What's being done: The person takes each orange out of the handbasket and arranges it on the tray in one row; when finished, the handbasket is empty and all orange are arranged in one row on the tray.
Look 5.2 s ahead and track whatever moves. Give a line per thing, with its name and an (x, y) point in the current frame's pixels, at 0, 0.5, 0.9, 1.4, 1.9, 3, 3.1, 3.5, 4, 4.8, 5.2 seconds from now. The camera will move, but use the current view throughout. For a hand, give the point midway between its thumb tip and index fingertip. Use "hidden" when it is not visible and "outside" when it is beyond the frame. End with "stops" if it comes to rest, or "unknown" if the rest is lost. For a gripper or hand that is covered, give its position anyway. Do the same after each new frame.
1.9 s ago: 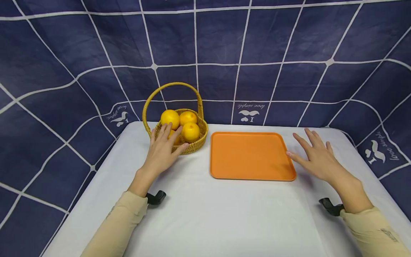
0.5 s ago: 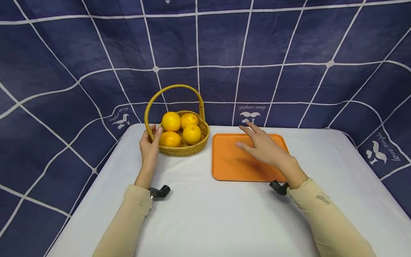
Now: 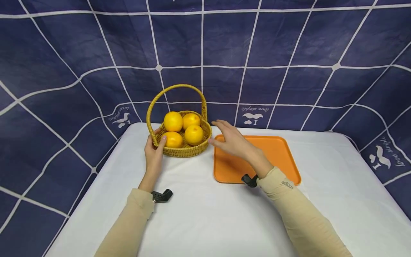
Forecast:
orange: (194, 135) (193, 134) (192, 135) (193, 129) (211, 123) (221, 137) stops
right hand: (208, 131) (186, 129) (188, 134) (189, 128) (210, 119) (217, 126) (214, 124) (190, 120) (171, 136) (169, 139) (174, 138)

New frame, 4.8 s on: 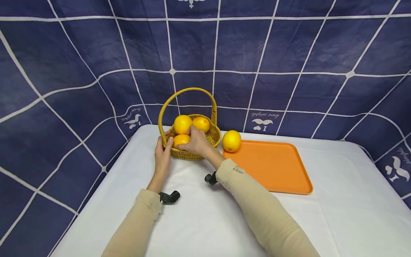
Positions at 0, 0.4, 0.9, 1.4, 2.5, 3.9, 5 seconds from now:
orange: (182, 142) (188, 142) (197, 138) (226, 127) (251, 142) stops
right hand: (179, 141) (184, 140) (193, 135) (223, 123) (251, 135) (216, 121) (181, 125)

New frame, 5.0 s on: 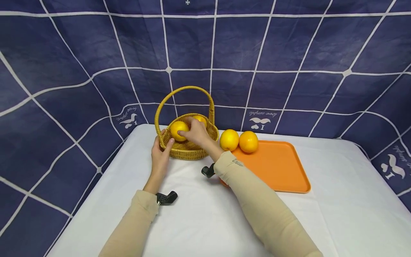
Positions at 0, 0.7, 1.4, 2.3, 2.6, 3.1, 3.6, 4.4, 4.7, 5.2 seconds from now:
orange: (179, 131) (176, 135) (182, 133) (221, 126) (241, 126) (266, 132) (271, 143) stops
right hand: (178, 125) (172, 134) (177, 132) (216, 123) (238, 122) (264, 127) (271, 139) (272, 128) (270, 125) (254, 121)

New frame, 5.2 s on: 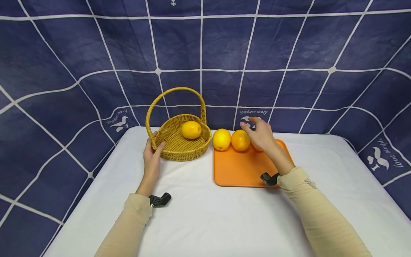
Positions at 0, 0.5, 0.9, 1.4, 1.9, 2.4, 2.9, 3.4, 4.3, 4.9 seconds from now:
orange: (191, 130) (191, 130) (191, 130) (190, 130) (188, 131) (189, 132) (194, 130) (212, 127) (269, 124) (279, 140)
right hand: (244, 120) (221, 122) (201, 123) (188, 127) (183, 130) (184, 131) (189, 128) (208, 125) (268, 120) (280, 137)

